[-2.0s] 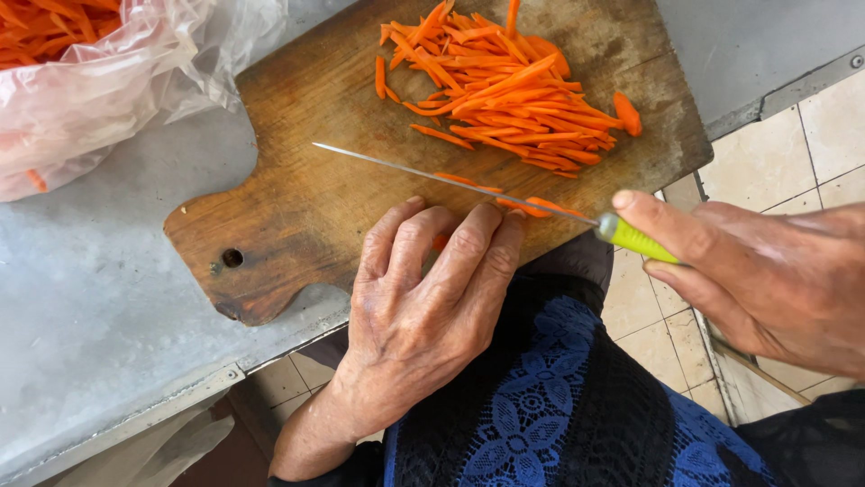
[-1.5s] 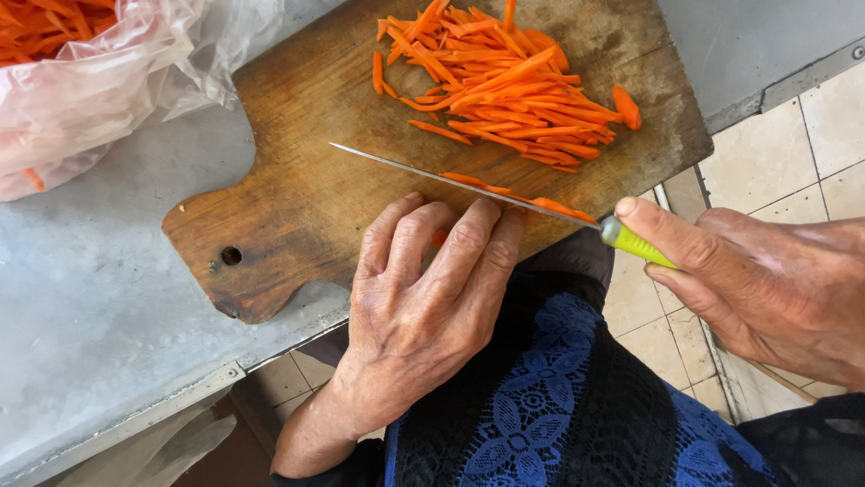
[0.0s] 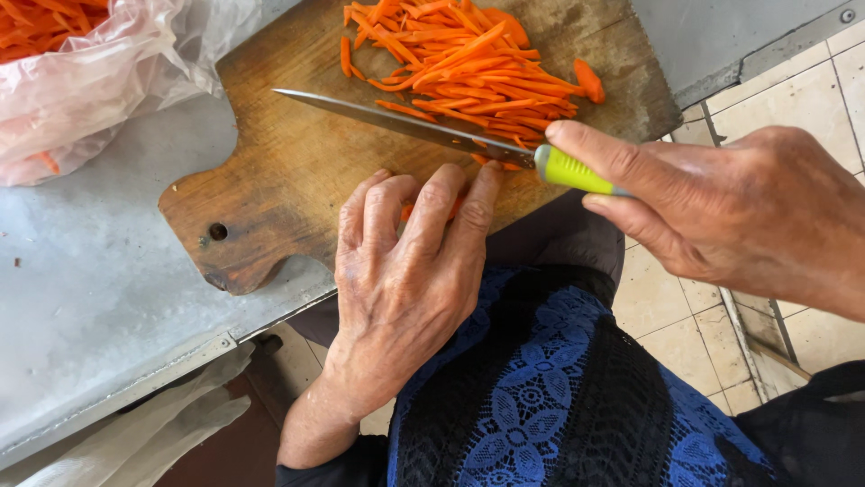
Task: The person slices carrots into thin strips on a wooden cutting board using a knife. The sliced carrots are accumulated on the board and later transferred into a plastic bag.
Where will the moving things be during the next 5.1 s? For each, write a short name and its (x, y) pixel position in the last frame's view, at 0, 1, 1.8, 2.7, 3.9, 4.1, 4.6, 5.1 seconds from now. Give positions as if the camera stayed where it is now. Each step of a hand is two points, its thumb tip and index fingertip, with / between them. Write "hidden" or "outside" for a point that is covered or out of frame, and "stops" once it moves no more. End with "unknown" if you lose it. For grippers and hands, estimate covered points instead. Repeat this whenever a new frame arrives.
knife with green handle: (500, 152) (501, 160) (480, 145) outside outside outside (552, 77) (514, 145)
oval carrot slice: (487, 162) (487, 165) (480, 164) hidden (455, 202) stops
oval carrot slice: (504, 27) (504, 27) (504, 27) (504, 27) outside outside hidden hidden
left hand: (468, 227)/(485, 164) (469, 227)/(485, 171) (462, 221)/(474, 172) (488, 97)/(500, 81) outside outside (433, 179)/(440, 165) (442, 217)/(438, 179)
right hand: (590, 221)/(554, 124) (622, 231)/(564, 143) (595, 217)/(538, 129) (761, 83)/outside (793, 93)/outside (757, 98)/outside (660, 162)/(656, 54) (613, 216)/(579, 118)

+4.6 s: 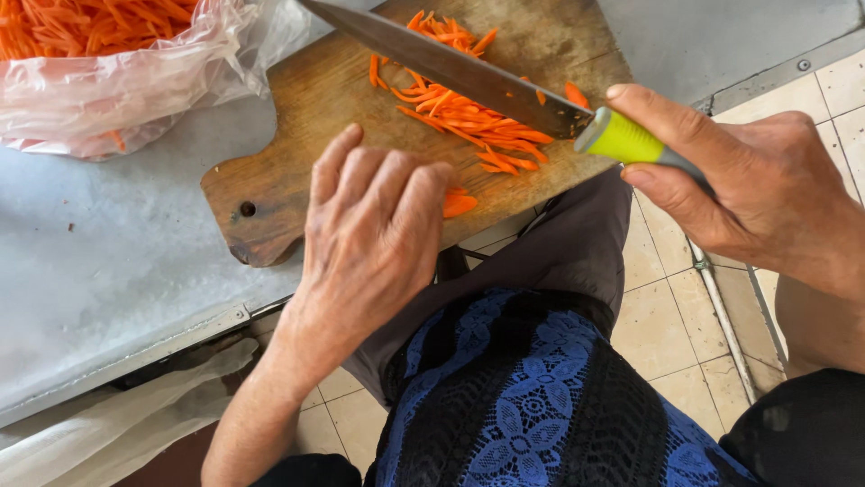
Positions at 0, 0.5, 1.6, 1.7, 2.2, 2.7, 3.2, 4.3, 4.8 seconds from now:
knife with green handle: (541, 111) (509, 166) (524, 148) (519, 150) (513, 183) (504, 155) (503, 184) (529, 191) (485, 169)
oval carrot slice: (454, 204) (451, 204) (483, 177) (480, 173) (475, 167) (471, 163) hidden hidden (472, 174)
oval carrot slice: hidden hidden (464, 198) (433, 197) hidden hidden hidden hidden hidden
left hand: (436, 185)/(443, 173) (442, 219)/(441, 185) (466, 201)/(465, 165) (463, 207)/(466, 171) (454, 216)/(469, 166) (454, 213)/(467, 163) (457, 212)/(470, 163) (456, 219)/(466, 174) (456, 219)/(464, 177)
right hand: (630, 186)/(624, 96) (593, 231)/(563, 145) (607, 212)/(581, 136) (601, 209)/(576, 133) (605, 230)/(549, 164) (597, 207)/(550, 137) (599, 231)/(536, 165) (620, 245)/(566, 173) (577, 220)/(534, 150)

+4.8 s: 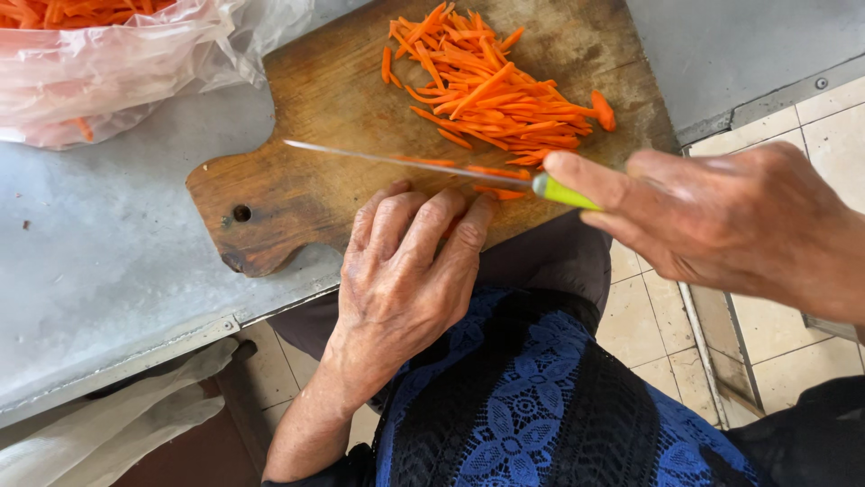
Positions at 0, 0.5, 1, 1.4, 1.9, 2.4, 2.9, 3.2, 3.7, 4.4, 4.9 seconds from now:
knife with green handle: (500, 179) (530, 209) (504, 191) (487, 199) (505, 194) (503, 127) (502, 44) (576, 12) (692, 14) (620, 63) (536, 165)
oval carrot slice: hidden hidden hidden hidden hidden (472, 223) (459, 238) (459, 238) (459, 238) (469, 224) (482, 202)
left hand: (470, 236)/(485, 192) (468, 235)/(485, 184) (470, 234)/(482, 187) (467, 232)/(480, 188) (465, 230)/(478, 190) (475, 218)/(470, 190) (486, 85)/(501, 59) (474, 80)/(492, 62) (462, 124)/(456, 82) (468, 228)/(467, 205) (465, 214)/(469, 200)
right hand: (595, 237)/(559, 163) (620, 266)/(571, 190) (592, 244)/(538, 163) (587, 247)/(531, 173) (596, 253)/(556, 173) (609, 199)/(593, 98) (623, 121)/(563, 11) (684, 59)/outside (761, 65)/outside (707, 157)/(714, 66) (624, 237)/(607, 147)

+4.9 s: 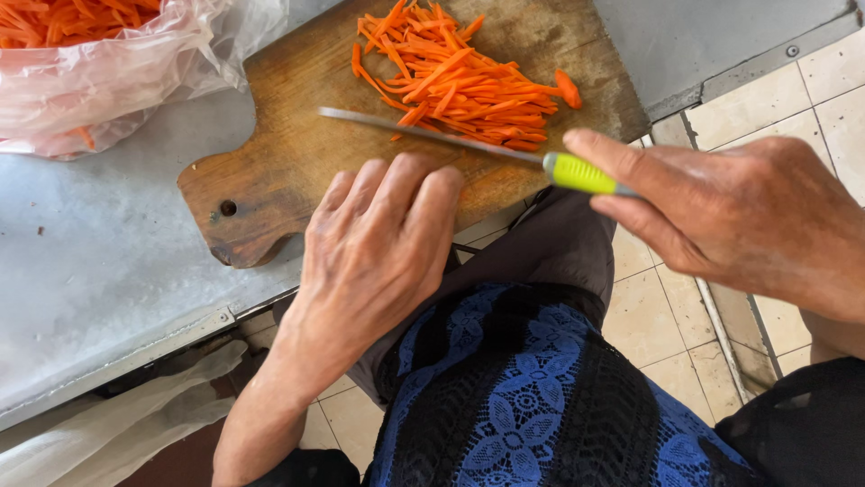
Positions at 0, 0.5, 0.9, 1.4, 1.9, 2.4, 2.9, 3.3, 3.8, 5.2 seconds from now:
knife with green handle: (514, 154) (521, 156) (509, 177) (496, 174) (521, 184) (509, 177) (489, 173) (518, 190) (494, 173) (493, 192)
oval carrot slice: (453, 187) (465, 167) (461, 168) (453, 161) (450, 165) (448, 168) (454, 171) (455, 171) (455, 170) (441, 180)
left hand: (444, 201)/(444, 187) (456, 211)/(453, 171) (449, 219)/(455, 172) (446, 214)/(451, 164) (443, 213)/(449, 170) (445, 210)/(452, 169) (451, 216)/(455, 175) (448, 216)/(455, 176) (442, 221)/(451, 178) (437, 224)/(445, 181)
right hand: (603, 219)/(578, 132) (609, 217)/(571, 136) (601, 228)/(556, 148) (590, 228)/(527, 142) (616, 242)/(548, 164) (594, 231)/(541, 148) (586, 225)/(520, 140) (611, 245)/(549, 167) (586, 230)/(528, 146) (584, 248)/(526, 165)

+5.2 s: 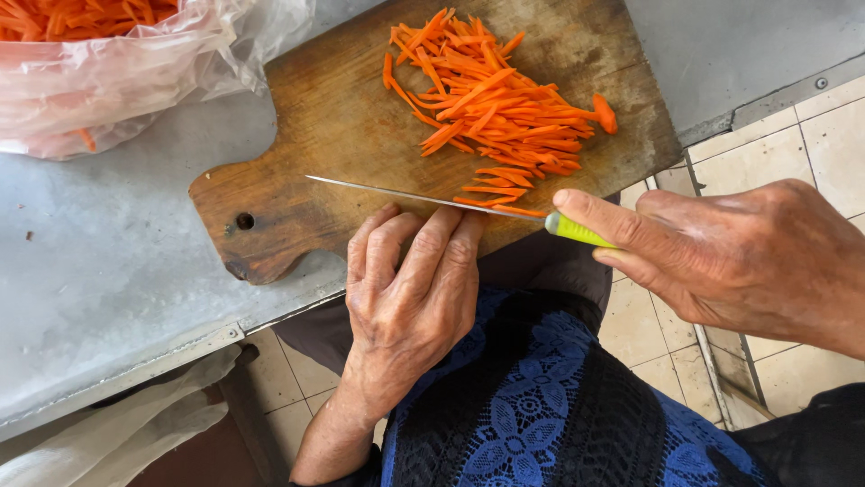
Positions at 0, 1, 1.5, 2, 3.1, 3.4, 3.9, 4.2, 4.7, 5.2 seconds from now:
knife with green handle: (516, 215) (507, 204) (482, 200) (494, 204) (714, 51) (657, 78) (522, 159) (538, 161) (539, 189) (528, 200)
small carrot end slice: (604, 114) (604, 114) (604, 114) (604, 114) hidden hidden hidden (493, 189) (499, 188) (494, 195)
oval carrot slice: (470, 206) (453, 199) (447, 201) hidden hidden hidden hidden hidden hidden hidden
left hand: (460, 248)/(474, 206) (459, 233)/(456, 202) (455, 237)/(450, 201) (442, 234)/(441, 228) (600, 98)/(637, 82) (536, 150)/(532, 135) (472, 220)/(484, 195) (469, 220)/(484, 170) (462, 237)/(488, 189) (474, 237)/(488, 191)
right hand: (606, 276)/(557, 192) (597, 271)/(552, 183) (581, 261)/(528, 182) (591, 273)/(542, 179) (790, 146)/(837, 44) (734, 182)/(742, 75) (608, 223)/(581, 135) (621, 229)/(596, 145) (625, 251)/(594, 172) (617, 259)/(570, 176)

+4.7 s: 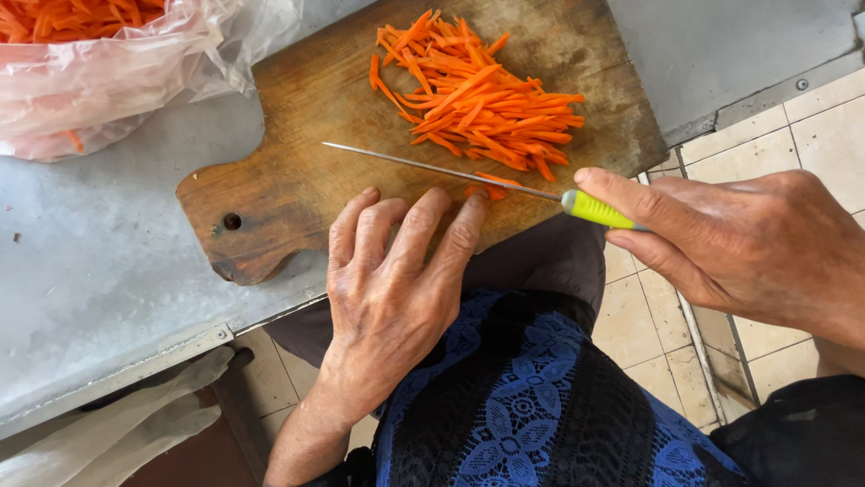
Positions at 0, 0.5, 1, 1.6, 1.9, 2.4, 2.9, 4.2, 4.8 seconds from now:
knife with green handle: (530, 191) (519, 202) (530, 203) (516, 205) (495, 197) (522, 207) (495, 187) (521, 178) (536, 203)
small carrot end slice: (489, 191) (484, 195) (483, 197) (478, 205) (477, 200) (479, 200) (480, 200) hidden hidden
left hand: (452, 241)/(477, 193) (464, 241)/(477, 194) (463, 244)/(478, 196) (464, 243)/(477, 201) (465, 244)/(481, 202) (464, 245)/(477, 204) (463, 245)/(475, 201) (460, 235)/(471, 199) (498, 259)/(524, 210)
right hand: (616, 252)/(583, 174) (609, 260)/(560, 178) (622, 259)/(570, 177) (610, 260)/(562, 182) (591, 256)/(537, 176) (613, 261)/(561, 183) (588, 246)/(535, 166) (603, 238)/(578, 155) (615, 249)/(583, 179)

